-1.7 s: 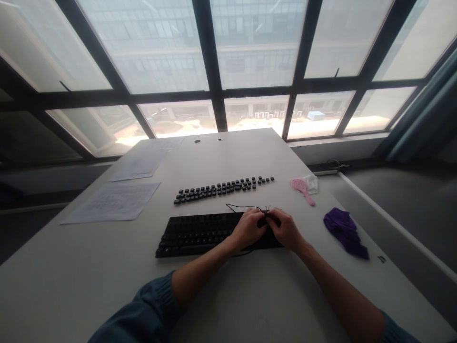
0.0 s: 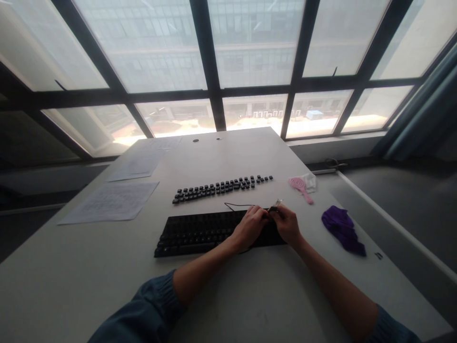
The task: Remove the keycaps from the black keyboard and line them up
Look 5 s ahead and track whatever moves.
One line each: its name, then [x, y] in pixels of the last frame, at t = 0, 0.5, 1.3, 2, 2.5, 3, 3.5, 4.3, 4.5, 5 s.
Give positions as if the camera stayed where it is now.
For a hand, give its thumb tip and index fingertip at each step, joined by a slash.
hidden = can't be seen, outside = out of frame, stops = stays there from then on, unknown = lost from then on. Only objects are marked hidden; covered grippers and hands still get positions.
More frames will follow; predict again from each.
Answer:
small black keycap: hidden [268, 216] [258, 180] stops
left hand: [268, 220]/[269, 218] [267, 223]/[272, 217] [259, 185]/[259, 183] [262, 194]/[263, 195] [262, 218]/[269, 216] [267, 222]/[270, 219] [268, 221]/[271, 222] [271, 219]/[272, 218] [271, 220]/[273, 211] [275, 223]/[278, 220]
right hand: [271, 211]/[270, 216] [275, 207]/[275, 213] [273, 207]/[273, 212] [276, 208]/[276, 213] [274, 212]/[276, 218] [274, 214]/[273, 220] [274, 214]/[272, 220] [276, 211]/[273, 216] [277, 210]/[275, 213] [280, 207]/[278, 211]

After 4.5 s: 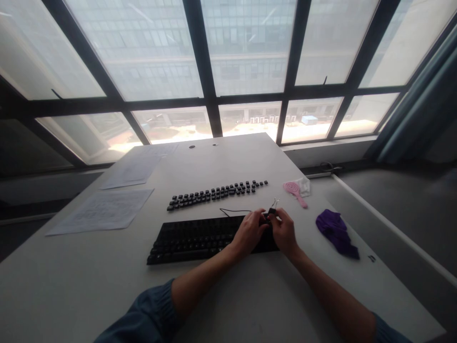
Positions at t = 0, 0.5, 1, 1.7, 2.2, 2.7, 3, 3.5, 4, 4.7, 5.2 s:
black binder clip: [272, 212] [275, 209] [275, 209] [278, 207] [278, 212] [272, 215] [273, 218] [278, 213] [280, 209] [284, 208] [287, 205]
small black keycap: hidden [270, 219] [256, 184] [253, 182] hidden hidden hidden hidden hidden hidden hidden
small black keycap: hidden hidden hidden hidden hidden hidden hidden hidden [275, 218] [263, 182] [262, 185]
left hand: [266, 225]/[268, 216] [269, 228]/[272, 225] [259, 185]/[259, 185] [256, 182]/[256, 181] [273, 228]/[273, 221] [271, 231]/[270, 228] [269, 227]/[271, 228] [272, 225]/[274, 222] [273, 225]/[278, 222] [264, 184]/[265, 183] [264, 187]/[263, 186]
right hand: [271, 215]/[269, 218] [274, 212]/[273, 216] [273, 211]/[272, 216] [277, 210]/[275, 214] [276, 215]/[275, 221] [273, 218]/[271, 224] [273, 219]/[271, 224] [278, 215]/[277, 223] [279, 213]/[279, 218] [282, 210]/[281, 216] [285, 208]/[283, 213]

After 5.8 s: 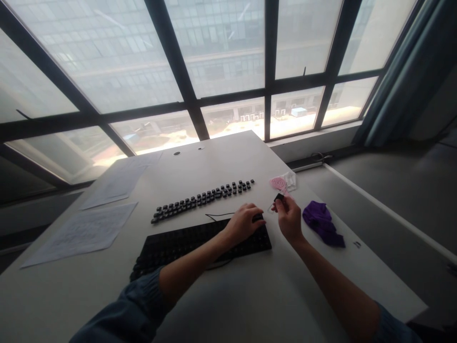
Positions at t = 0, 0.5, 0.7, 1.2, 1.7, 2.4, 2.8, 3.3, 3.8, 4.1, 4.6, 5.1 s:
black binder clip: [279, 198] [276, 200] [275, 200] [272, 205] [271, 206] [272, 205] [272, 206] [271, 206] [270, 207] [269, 207] [271, 206] [276, 202]
long black keycap: hidden hidden hidden hidden hidden hidden hidden hidden hidden hidden [254, 212] [252, 184]
left hand: [265, 222]/[264, 213] [268, 234]/[268, 223] [267, 234]/[268, 226] [267, 234]/[267, 226] [266, 233]/[268, 223] [269, 237]/[266, 226] [267, 233]/[266, 226] [266, 230]/[266, 222] [266, 230]/[266, 220] [263, 227]/[266, 223] [258, 217]/[259, 211] [256, 188]/[253, 182]
right hand: [277, 200]/[276, 204] [275, 202]/[274, 207] [274, 202]/[273, 208] [270, 207]/[268, 210] [269, 209]/[267, 211] [270, 207]/[268, 210] [269, 207]/[267, 210] [268, 208]/[267, 211] [267, 209]/[266, 213] [267, 209]/[266, 213] [268, 208]/[266, 211] [274, 202]/[272, 206]

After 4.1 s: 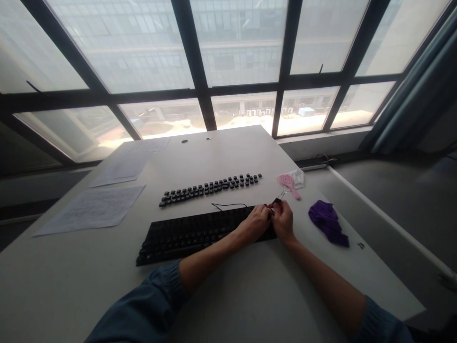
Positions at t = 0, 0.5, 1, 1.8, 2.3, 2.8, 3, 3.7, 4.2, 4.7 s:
black binder clip: [277, 201] [279, 200] [285, 197] [288, 193] [286, 193] [286, 195] [285, 196] [217, 213] [156, 230] [156, 230]
long black keycap: hidden [263, 204] [262, 177] [260, 178] [261, 180] [261, 184] stops
left hand: [269, 220]/[273, 216] [267, 209]/[268, 204] [267, 181]/[263, 175] [263, 182]/[263, 178] [263, 183]/[264, 179] [248, 170]/[249, 168] [214, 179]/[215, 180] [144, 245]/[150, 240] [148, 264]/[152, 255] [146, 260]/[153, 257]
right hand: [275, 203]/[273, 207] [276, 202]/[274, 205] [283, 197]/[279, 200] [286, 193]/[283, 197] [285, 194]/[281, 198] [284, 195]/[281, 198] [282, 197]/[279, 200] [214, 217]/[216, 221] [154, 235]/[158, 240] [153, 234]/[157, 240]

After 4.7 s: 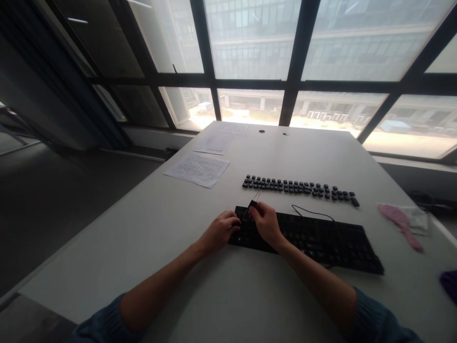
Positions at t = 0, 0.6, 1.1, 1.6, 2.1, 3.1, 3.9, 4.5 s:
black binder clip: [253, 205] [256, 202] [256, 202] [256, 202] [254, 206] [244, 214] stops
wide black keycap: [237, 223] [231, 192] [245, 188] stops
left hand: [238, 226]/[242, 226] [233, 195]/[234, 193] [243, 190]/[244, 189] [244, 191]/[244, 187] [238, 193]/[240, 191] [244, 231]/[243, 223] [245, 227]/[246, 230] [245, 226]/[248, 228]
right hand: [251, 207]/[251, 214] [254, 205]/[253, 212] [254, 205]/[252, 211] [253, 205]/[253, 211] [253, 209]/[253, 217] [246, 219]/[246, 226] stops

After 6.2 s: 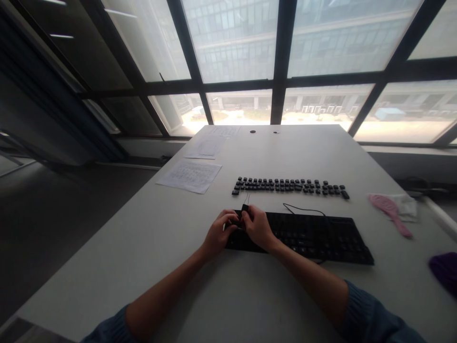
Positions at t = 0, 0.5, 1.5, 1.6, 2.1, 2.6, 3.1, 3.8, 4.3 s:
black binder clip: [246, 208] [247, 206] [247, 206] [247, 206] [249, 208] [243, 215] [238, 219] [240, 220] [243, 215]
small black keycap: [236, 222] [242, 191] stops
left hand: [235, 224]/[237, 222] [241, 193]/[242, 190] [241, 194]/[243, 190] [241, 194]/[243, 189] [232, 198]/[236, 194] [234, 224]/[238, 224] [241, 233]/[244, 229] [241, 230]/[246, 228] [240, 228]/[243, 226]
right hand: [243, 212]/[244, 220] [245, 210]/[246, 216] [245, 210]/[245, 216] [245, 210]/[245, 216] [247, 211]/[248, 218] [244, 219]/[247, 227] [241, 225]/[240, 232] [243, 224]/[243, 232] [245, 219]/[246, 227]

